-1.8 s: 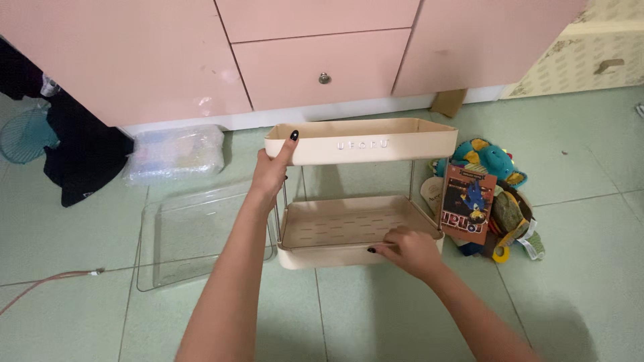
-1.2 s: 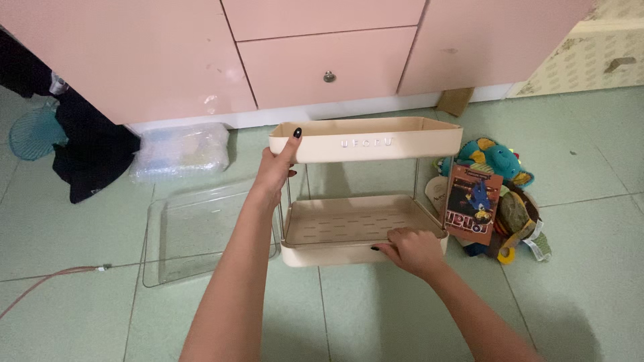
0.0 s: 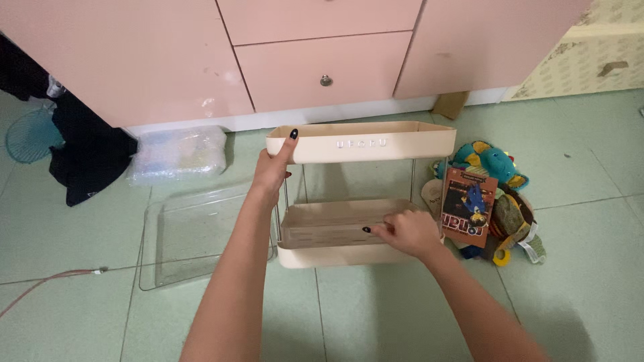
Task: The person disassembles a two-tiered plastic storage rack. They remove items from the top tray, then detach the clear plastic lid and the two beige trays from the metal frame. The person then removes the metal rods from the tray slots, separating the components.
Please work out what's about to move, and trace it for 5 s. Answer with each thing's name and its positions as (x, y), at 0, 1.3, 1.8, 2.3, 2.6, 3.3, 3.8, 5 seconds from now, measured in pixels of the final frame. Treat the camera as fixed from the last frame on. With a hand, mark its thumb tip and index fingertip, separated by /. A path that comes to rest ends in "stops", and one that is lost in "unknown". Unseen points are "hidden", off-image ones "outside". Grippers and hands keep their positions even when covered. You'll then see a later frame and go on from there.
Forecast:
beige two-tier storage rack: (360, 192) (360, 190) (361, 191) (358, 191) (361, 192) (364, 186) (358, 177) (371, 199)
clear plastic tray: (357, 221) (358, 216) (359, 210) (357, 206) (361, 205) (367, 216) (387, 226) (382, 138)
left hand: (293, 136)/(281, 151) (293, 135)/(285, 152) (293, 134)/(279, 150) (293, 133)/(280, 149) (294, 132)/(281, 152) (298, 127)/(296, 153) (289, 123)/(284, 151) (312, 169)/(296, 168)
right hand: (373, 231)/(396, 237) (375, 228)/(398, 222) (376, 231)/(394, 226) (380, 228)/(401, 219) (385, 232)/(410, 224) (411, 237)/(434, 222) (458, 252)/(477, 235) (453, 183)/(486, 168)

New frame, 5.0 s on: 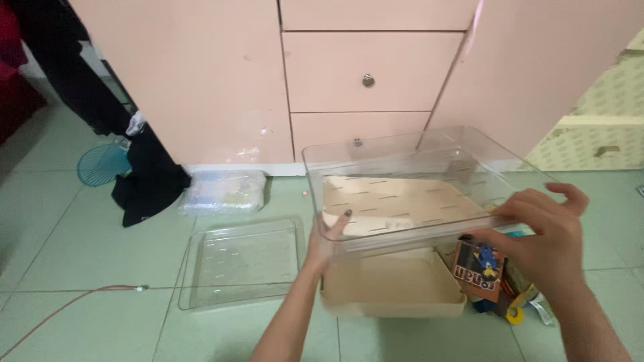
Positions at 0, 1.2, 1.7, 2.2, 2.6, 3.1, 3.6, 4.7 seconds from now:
beige two-tier storage rack: (397, 246) (401, 239) (392, 236) (383, 235) (379, 234) (396, 231) stops
clear plastic tray: (418, 191) (240, 244) (242, 248) (248, 249) (248, 250) (245, 252) stops
left hand: (348, 214)/(331, 214) (374, 272)/(337, 241) (373, 271)/(338, 239) (373, 272)/(336, 241) (369, 268)/(336, 238) (369, 269)/(334, 232) (347, 256)/(326, 224) (265, 300)/(268, 293)
right hand: (474, 232)/(501, 222) (251, 265)/(260, 262) (256, 274)/(262, 274) (272, 279)/(270, 280) (277, 289)/(276, 288) (298, 246)/(292, 231) (388, 251)/(390, 236) (384, 266)/(388, 256)

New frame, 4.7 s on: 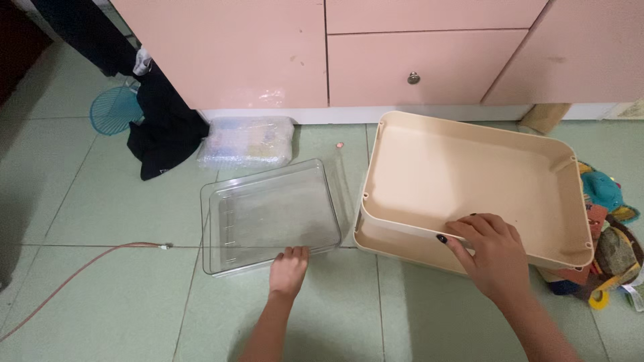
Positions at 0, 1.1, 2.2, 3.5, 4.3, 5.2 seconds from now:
beige two-tier storage rack: (471, 196) (474, 198) (473, 205) (431, 214) (431, 209) (435, 200)
left hand: (298, 261)/(300, 254) (344, 236)/(330, 206) (394, 242)/(358, 231) (387, 254)/(357, 231) (428, 292)/(408, 258) (423, 285)/(387, 279)
right hand: (447, 241)/(451, 227) (447, 241)/(451, 227) (521, 238)/(551, 239) (485, 246)/(485, 253) (475, 265)/(506, 229) (478, 286)/(486, 276)

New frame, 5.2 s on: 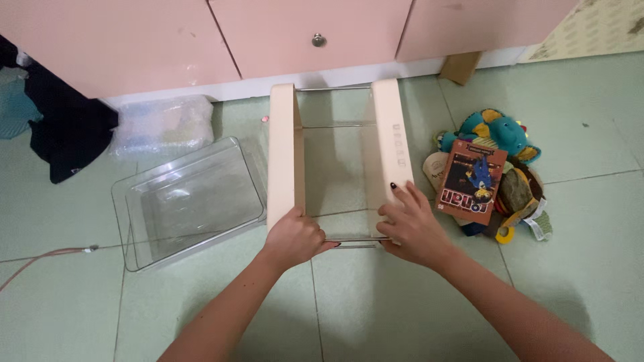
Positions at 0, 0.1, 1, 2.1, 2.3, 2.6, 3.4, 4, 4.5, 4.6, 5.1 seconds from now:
beige two-tier storage rack: (339, 166) (341, 166) (339, 162) (335, 162) (335, 162) (333, 161) (337, 161) (345, 169) (347, 173) (348, 175) (351, 186)
left hand: (335, 249)/(302, 248) (336, 247)/(303, 248) (371, 234)/(364, 234) (375, 227)/(369, 230) (379, 228)/(371, 231) (374, 229)/(370, 231) (358, 230)/(348, 225) (298, 198)/(294, 154) (288, 187)/(296, 149) (287, 186)/(298, 147) (302, 189)/(307, 142)
right hand: (383, 242)/(387, 232) (386, 240)/(390, 231) (386, 237)/(382, 220) (383, 193)/(403, 173) (386, 196)/(406, 173) (389, 195)/(410, 166) (392, 194)/(417, 167) (400, 188)/(429, 188) (393, 191)/(397, 161) (394, 198)/(398, 168) (415, 169)/(430, 148)

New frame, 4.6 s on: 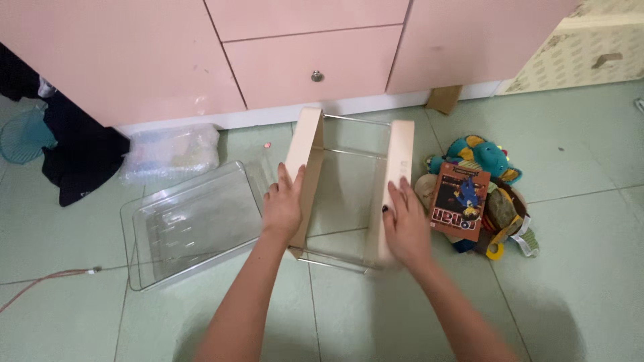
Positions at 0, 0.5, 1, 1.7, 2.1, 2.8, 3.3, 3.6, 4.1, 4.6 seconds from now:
beige two-tier storage rack: (346, 191) (349, 201) (355, 201) (356, 195) (338, 193) (343, 197) (348, 192) (352, 186) (327, 185) (326, 180)
orange Conan comic book: (460, 200) (460, 200) (460, 200) (460, 200) (460, 200) (423, 229) (488, 176) (479, 184) (444, 224) (444, 224)
left hand: (289, 202)/(300, 166) (303, 205)/(308, 162) (288, 200)/(281, 168) (307, 198)/(275, 170) (371, 252)/(360, 211) (353, 249)/(377, 228) (348, 243)/(374, 227) (333, 224)/(354, 221) (311, 213)/(312, 207) (311, 232)/(300, 201)
right hand: (388, 210)/(391, 183) (407, 185)/(419, 166) (411, 189)/(428, 160) (427, 221)/(434, 184) (388, 245)/(412, 222) (436, 257)/(442, 266) (506, 212)/(510, 208) (486, 214)/(502, 204) (389, 233)/(383, 200) (342, 246)/(344, 241)

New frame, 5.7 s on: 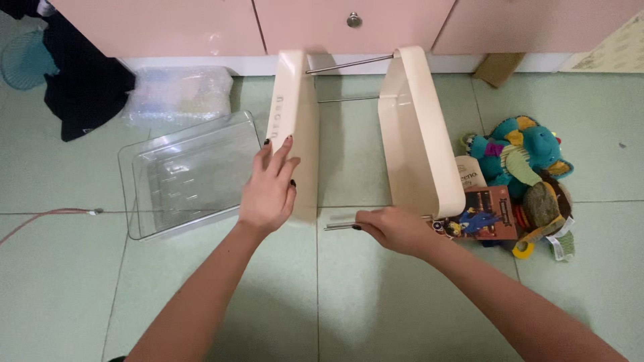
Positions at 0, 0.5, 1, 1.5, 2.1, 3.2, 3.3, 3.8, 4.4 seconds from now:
beige two-tier storage rack: (354, 141) (356, 144) (352, 144) (352, 144) (353, 143) (350, 176) (352, 179) (360, 187) (356, 188)
left hand: (287, 191)/(295, 163) (288, 190)/(296, 165) (296, 186)/(300, 160) (296, 183)/(292, 146) (297, 160)/(271, 127) (299, 169)/(272, 140) (303, 142)/(273, 116) (309, 107)/(299, 76) (312, 102)/(298, 88)
right hand: (360, 231)/(363, 228) (358, 231)/(361, 230) (409, 196)/(411, 176) (423, 186)/(420, 154) (422, 191)/(416, 160) (399, 131)/(401, 89) (406, 133)/(406, 91) (377, 113)/(376, 89) (379, 99)/(379, 102)

